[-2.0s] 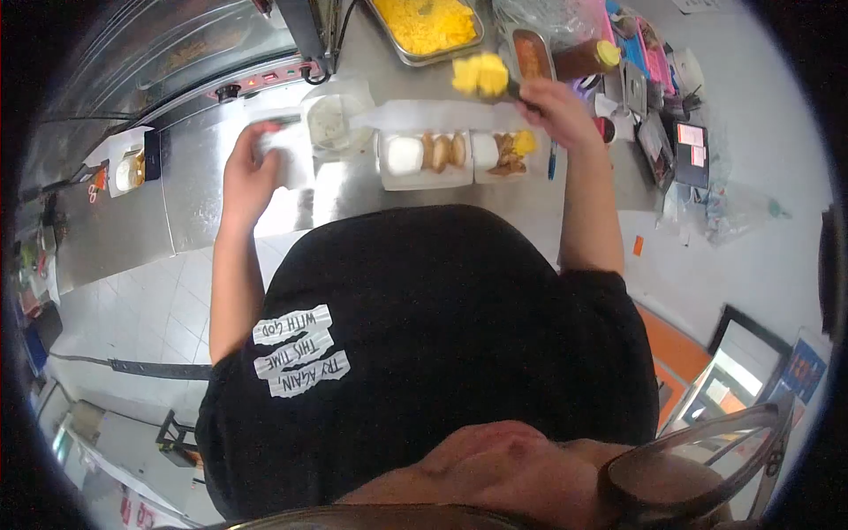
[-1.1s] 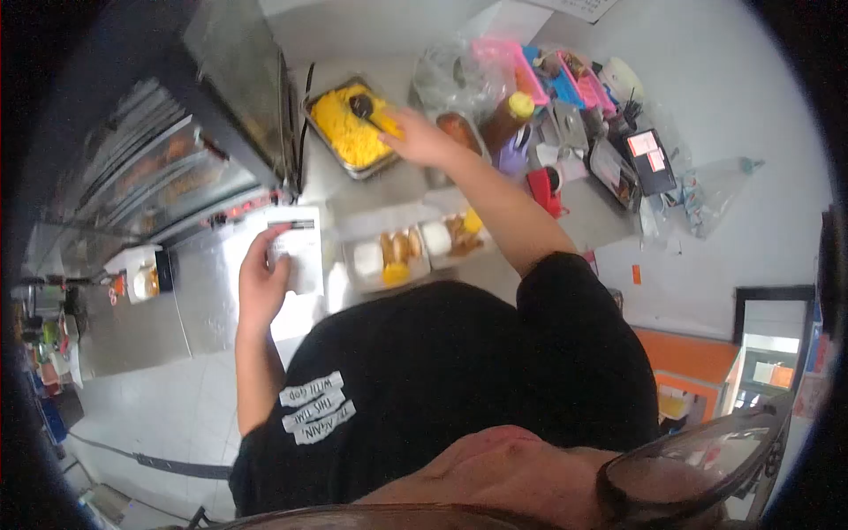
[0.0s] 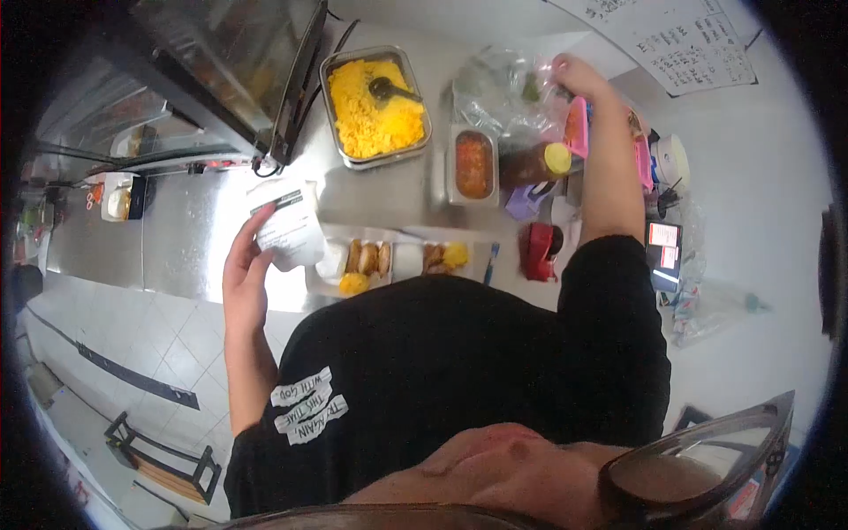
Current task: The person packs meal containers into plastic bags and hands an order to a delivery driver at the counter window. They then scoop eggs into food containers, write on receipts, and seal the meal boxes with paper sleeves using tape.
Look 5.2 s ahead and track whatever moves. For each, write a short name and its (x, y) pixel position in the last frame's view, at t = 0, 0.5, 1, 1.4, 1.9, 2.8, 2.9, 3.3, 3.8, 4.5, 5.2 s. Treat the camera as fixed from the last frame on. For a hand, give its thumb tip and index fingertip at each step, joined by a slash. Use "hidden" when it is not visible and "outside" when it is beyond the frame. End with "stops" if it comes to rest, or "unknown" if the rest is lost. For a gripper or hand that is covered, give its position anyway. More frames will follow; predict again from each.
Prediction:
white order receipt: (289, 225) (239, 336) (292, 362) (581, 267) (604, 218) (564, 230) (537, 248) (405, 353) (429, 368) (492, 294) (489, 292)
blue ballpoint pen: (490, 264) (490, 264) (490, 264) (490, 264) (490, 264) (490, 264) (490, 264) (490, 264) (488, 268) (514, 306) (504, 310)
small packet of greens: (533, 87) hidden hidden hidden hidden hidden hidden hidden (423, 279) stops
brown sauce packet: hidden hidden hidden hidden (606, 117) (619, 121) (626, 137) (414, 273) (344, 269) stops
left hand: (268, 260)/(269, 209) (222, 345)/(227, 288) (266, 363)/(278, 315) (531, 290)/(557, 225) (571, 247)/(569, 197) (529, 265)/(524, 216) (494, 279)/(493, 227) (375, 369)/(359, 314) (411, 371)/(425, 342) (481, 310)/(488, 286) (476, 312)/(484, 284)
right hand: (550, 81)/(551, 73) (387, 280)/(382, 272) (504, 284)/(498, 270) (649, 244)/(640, 236) (615, 128)/(617, 126) (633, 134)/(633, 131) (640, 153)/(640, 148) (486, 285)/(478, 273) (487, 264)/(497, 267) (493, 299)/(497, 297) (483, 301)/(489, 298)

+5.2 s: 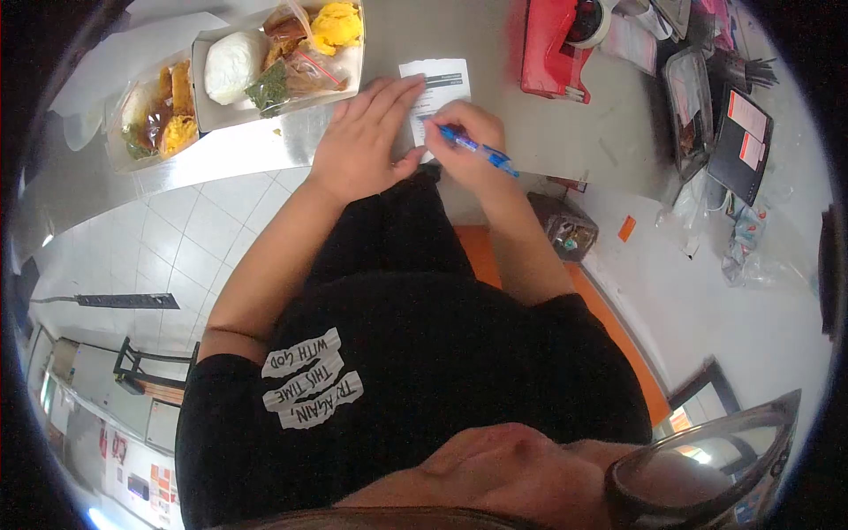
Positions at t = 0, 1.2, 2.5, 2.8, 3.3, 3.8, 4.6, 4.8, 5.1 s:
white order receipt: (435, 103) (471, 46) stops
orange Mang Katsu meal box: (278, 62) (278, 62) (278, 62) (278, 62) (278, 62) (287, 58) (347, 58) (347, 58) (335, 80)
blue ballpoint pen: (472, 146) (488, 47) stops
small packet of greens: (268, 89) (268, 89) (300, 68) (271, 99) hidden hidden hidden hidden hidden
small packet of greens: (136, 142) (136, 142) (130, 143) (84, 144) hidden hidden hidden hidden hidden
left hand: (412, 149)/(421, 85) (363, 200)/(375, 157) (109, 181)/(104, 177) (59, 213)/(62, 202) (106, 163)/(98, 106) unknown
right hand: (429, 125)/(441, 119) (463, 71)/(498, 49) (298, 68)/(302, 54) (260, 65)/(250, 63) unknown

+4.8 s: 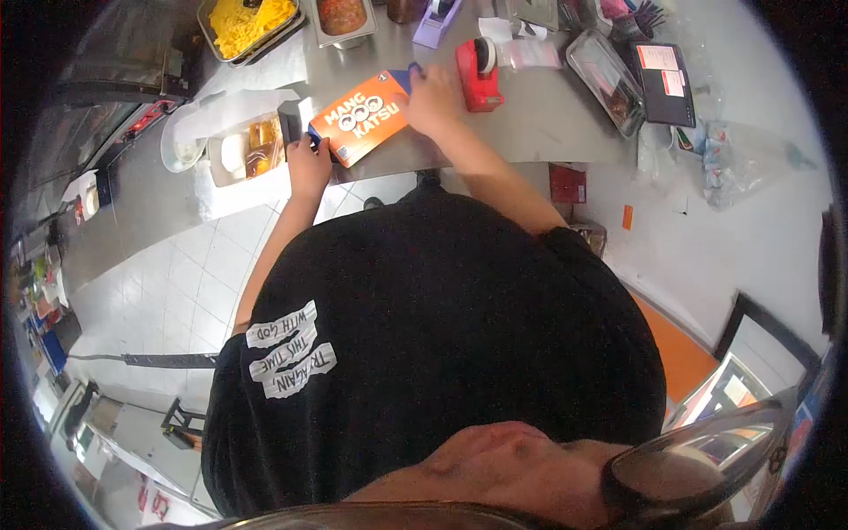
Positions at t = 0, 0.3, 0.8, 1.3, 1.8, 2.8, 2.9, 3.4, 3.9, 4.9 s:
orange Mang Katsu meal box: (362, 118) (357, 132) (353, 133) (365, 130) (366, 128) (353, 120) (353, 119) (346, 122) (340, 123) hidden
orange Mang Katsu meal box: (248, 151) (248, 151) (248, 151) (248, 151) (248, 151) (248, 151) (248, 151) (248, 151) (258, 150) (284, 139)
brown sauce packet: (256, 160) (256, 160) (256, 160) (256, 160) (256, 160) (256, 160) (256, 160) (256, 160) (256, 160) (284, 151)
left hand: (324, 140)/(310, 137) (322, 135)/(319, 147) (315, 133)/(307, 149) (361, 157)/(360, 117) (364, 159)/(359, 121) (368, 148)/(350, 117) (366, 150)/(354, 121) (351, 149)/(351, 128) (209, 157)/(212, 166) (217, 153)/(218, 157)
right hand: (398, 96)/(419, 74) (388, 118)/(396, 122) (388, 120)/(403, 123) (386, 150)/(368, 122) (438, 123)/(438, 109) (389, 145)/(384, 157) (371, 140)/(370, 154) (392, 126)/(404, 127) (371, 113)/(376, 104) (311, 125)/(317, 116)

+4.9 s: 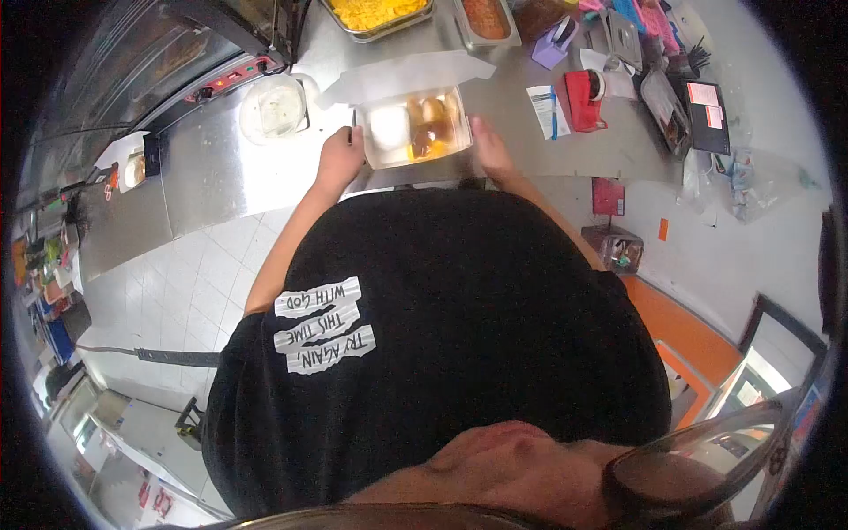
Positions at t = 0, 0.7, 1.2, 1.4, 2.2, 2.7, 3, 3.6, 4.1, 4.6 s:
orange Mang Katsu meal box: (415, 126) (413, 127) (407, 126) (412, 125) (418, 115) (426, 113) (425, 111) (428, 106) (436, 105) (436, 105)
blue ballpoint pen: (554, 113) (554, 113) (554, 113) (554, 113) (554, 113) (554, 113) (554, 113) (554, 113) (550, 114) (558, 138)
left hand: (357, 122)/(347, 129) (375, 130)/(366, 145) (387, 126)/(367, 110) (409, 153)/(405, 106) (423, 150)/(409, 110) (430, 149)/(417, 112) (435, 146)/(421, 112) (431, 143)/(441, 118) (535, 127)/(540, 103) (533, 126)/(539, 101)
right hand: (476, 117)/(469, 110) (450, 107)/(456, 118) (444, 116)/(451, 98) (438, 148)/(428, 108) (604, 116)/(602, 115) (599, 136)/(596, 137) (463, 142)/(455, 141) (514, 115)/(525, 118) (546, 122)/(549, 128) (541, 129)/(545, 124)

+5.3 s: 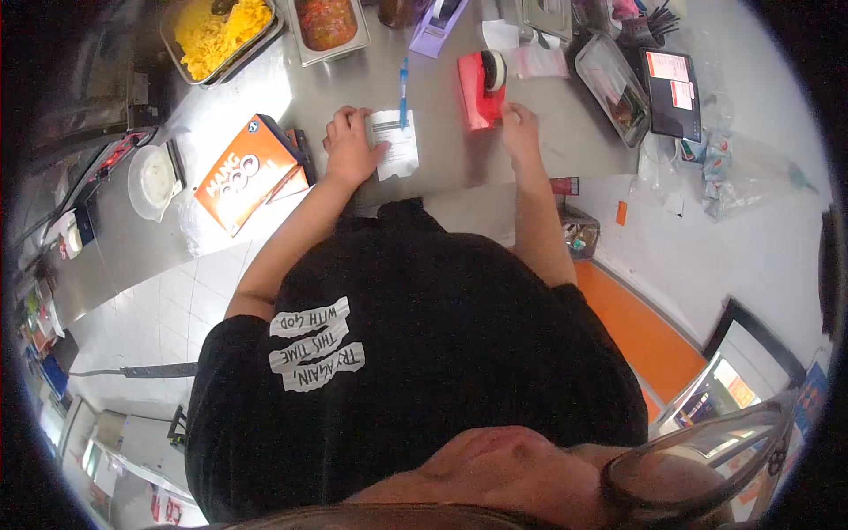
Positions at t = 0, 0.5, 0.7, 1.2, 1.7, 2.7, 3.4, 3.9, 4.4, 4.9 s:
white order receipt: (394, 143) (376, 134) (338, 142) (239, 185) (247, 178) (296, 157) (398, 122) (398, 132) stops
white order receipt: hidden hidden hidden hidden hidden hidden hidden hidden (52, 295) (45, 328)
orange Mang Katsu meal box: (290, 180) (290, 180) (290, 180) (290, 180) (290, 180) (313, 186) (362, 141) (337, 141) stops
orange Mang Katsu meal box: (246, 175) (246, 175) (246, 175) (246, 175) (231, 185) (295, 159) (374, 138) (349, 140) stops
orange Mang Katsu meal box: (70, 237) (70, 237) (70, 237) (70, 237) (70, 237) (70, 237) (70, 237) (81, 245) (83, 251) (157, 251)
left hand: (383, 146)/(365, 112) (370, 133)/(361, 117) (325, 142)/(320, 115) (225, 200)/(215, 180) (230, 219)/(204, 190) (258, 169)/(265, 165) (105, 234)/(96, 237) (90, 250)/(83, 247) (54, 319)/(51, 292) (52, 353)/(47, 319)
right hand: (504, 104)/(512, 104) (501, 131)/(502, 131) (514, 112)/(516, 114) (494, 135)/(501, 136) (241, 173)/(245, 152) (317, 150)/(341, 118) (383, 125)/(384, 100) (136, 250)/(132, 245) (84, 248)/(92, 243) (167, 251)/(181, 251)

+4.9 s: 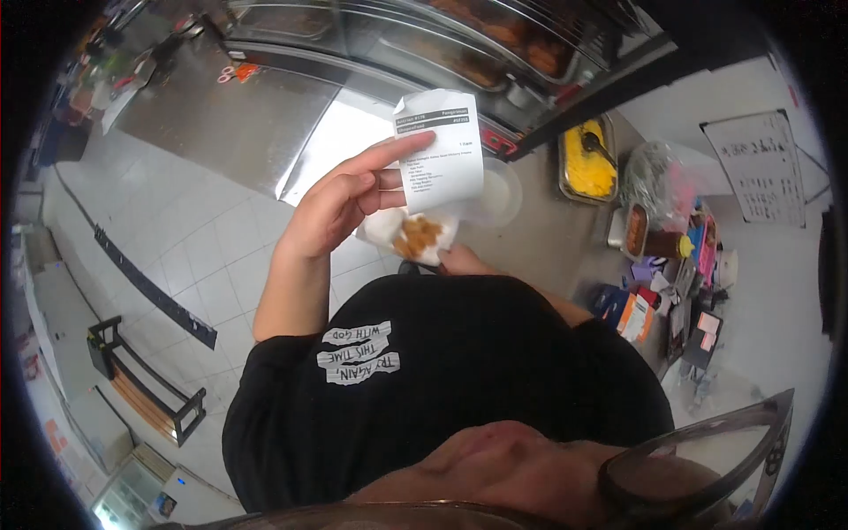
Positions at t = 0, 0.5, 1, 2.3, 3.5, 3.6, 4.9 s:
black serving scoop: (592, 143) (592, 143) (588, 141) (620, 181) (589, 128) stops
white order receipt: (440, 151) (581, 164) hidden (535, 195) (642, 193) (652, 192) (585, 310)
orange Mang Katsu meal box: (408, 232) (544, 259) (556, 258) stops
left hand: (369, 172)/(422, 141) (548, 163)/(568, 153) (570, 182)/(555, 182) (524, 189)/(537, 179) (623, 210)/(632, 165) (631, 210)/(641, 163) (573, 317)/(584, 295)
right hand: (438, 249)/(443, 261) (570, 282)/(575, 291) (598, 148)/(605, 152) (645, 203)/(638, 207) (675, 181)/(680, 181) (667, 181)/(671, 181) (656, 336)/(652, 335)

